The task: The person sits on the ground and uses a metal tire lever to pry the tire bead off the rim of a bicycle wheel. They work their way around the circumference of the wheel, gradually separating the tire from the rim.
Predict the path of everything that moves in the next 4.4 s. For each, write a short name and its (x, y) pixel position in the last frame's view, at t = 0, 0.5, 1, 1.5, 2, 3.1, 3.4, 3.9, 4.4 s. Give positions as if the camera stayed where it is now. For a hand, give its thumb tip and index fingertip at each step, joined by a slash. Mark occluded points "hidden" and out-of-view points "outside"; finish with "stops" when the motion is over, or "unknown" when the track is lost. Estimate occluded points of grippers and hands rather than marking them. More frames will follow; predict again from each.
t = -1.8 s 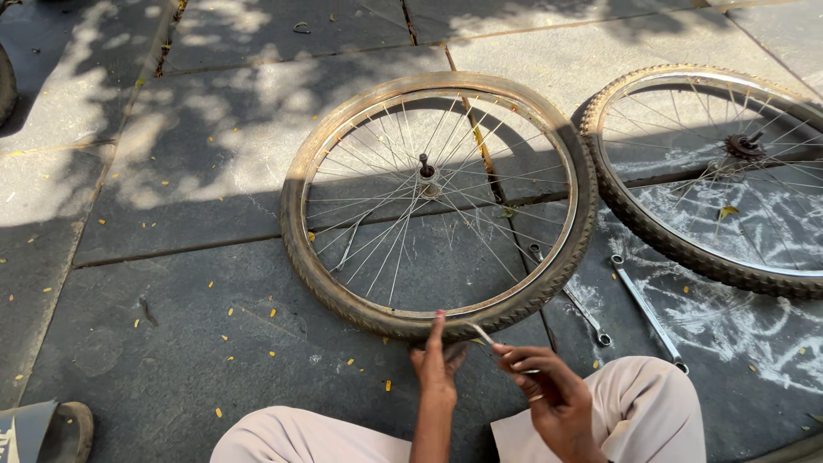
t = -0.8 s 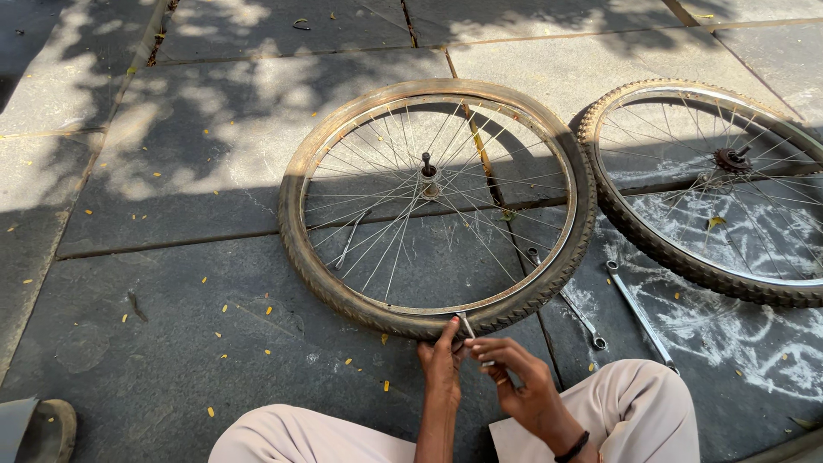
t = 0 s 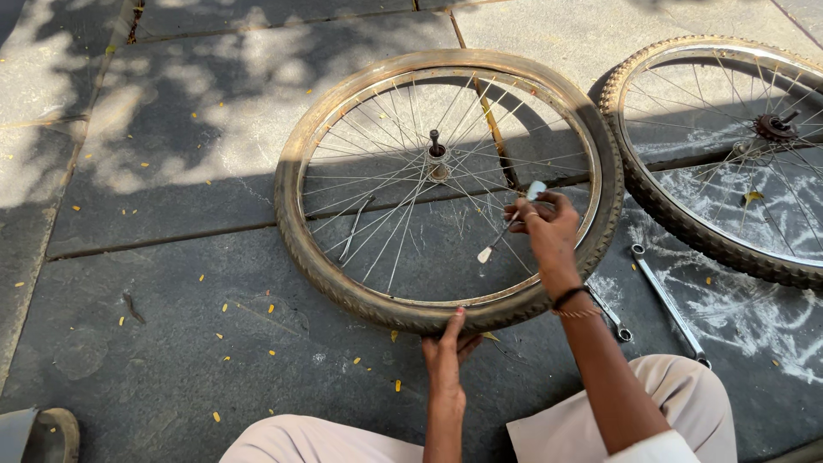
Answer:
metal tire lever: (509, 223) (491, 369) (457, 372) (477, 347) (474, 304) (507, 367) (480, 363) (471, 291) (473, 251)
left hand: (459, 312)/(450, 311) (423, 307)/(416, 304) (433, 316)/(423, 309) (439, 323)/(428, 307) (440, 315)/(426, 303) (420, 308)/(413, 303) (423, 311)/(415, 306) (426, 312)/(418, 305) (435, 314)/(417, 309)
right hand: (523, 201)/(531, 193) (493, 388)/(483, 379) (469, 402)/(451, 389) (475, 346)/(467, 327) (479, 302)/(472, 291) (496, 380)/(493, 360) (470, 386)/(470, 370) (464, 292)/(464, 286) (471, 231)/(469, 237)

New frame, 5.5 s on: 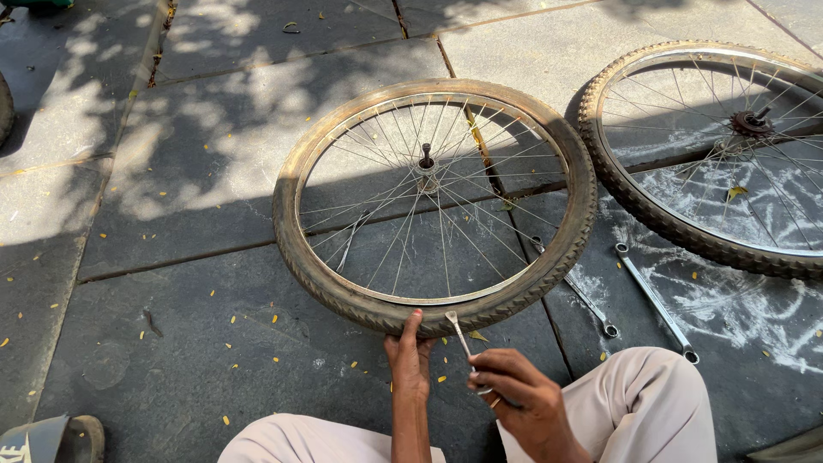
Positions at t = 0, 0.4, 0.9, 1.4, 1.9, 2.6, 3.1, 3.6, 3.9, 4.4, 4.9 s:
bicycle wheel with worn tire: (435, 206) (420, 209) (416, 202) (421, 200) (427, 203) (444, 214) (435, 204) (423, 199) stops
metal tire lever: (465, 349) (436, 346) (434, 274) stops
left hand: (416, 313)/(410, 308) (419, 318)/(410, 314) (419, 314)/(411, 311) (406, 311)/(395, 308) (414, 318)/(399, 314) (416, 343)/(402, 296) (408, 351)/(413, 326) (402, 344)/(409, 330) (427, 356)/(414, 325) (419, 355)/(415, 331) (415, 347)/(414, 331)
right hand: (476, 390)/(473, 375) (441, 374)/(442, 362) (437, 243)/(441, 253) (487, 259)/(476, 265) (477, 317)/(471, 319) (465, 348)/(471, 303) (466, 352)/(462, 309) (461, 339)/(465, 316) (458, 347)/(459, 319) (454, 361)/(456, 329) (461, 336)/(462, 330)

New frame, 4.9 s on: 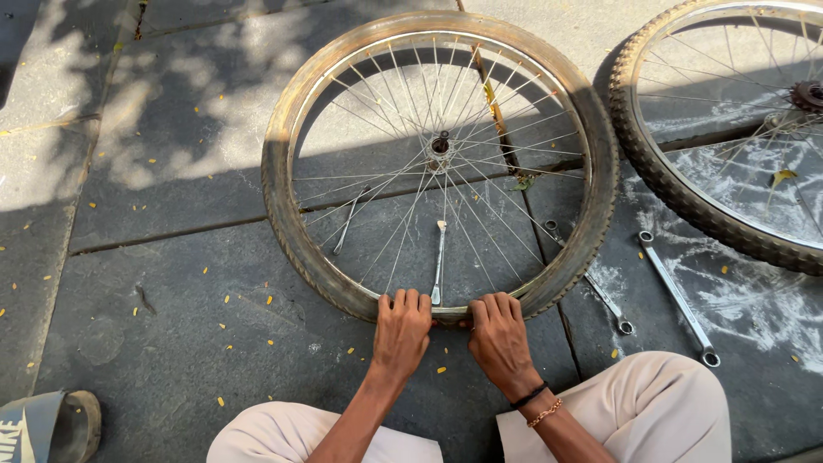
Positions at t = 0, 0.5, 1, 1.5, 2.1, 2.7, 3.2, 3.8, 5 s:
bicycle wheel with worn tire: (441, 167) (452, 173) (448, 181) (450, 176) (453, 168) (452, 171) (449, 175) (461, 168) (459, 163)
left hand: (422, 327)/(422, 310) (436, 337)/(431, 312) (434, 338)/(427, 313) (389, 326)/(387, 295) (332, 305)/(329, 264) (340, 279)/(328, 284) (366, 290)/(368, 299) (352, 306)/(355, 267) (455, 341)/(444, 295)
right hand: (471, 318)/(472, 313) (473, 322)/(477, 310) (471, 338)/(474, 305) (456, 341)/(460, 300) (420, 338)/(413, 307) (415, 331)/(410, 296) (421, 358)/(431, 301) (426, 361)/(432, 313) (499, 327)/(498, 293)

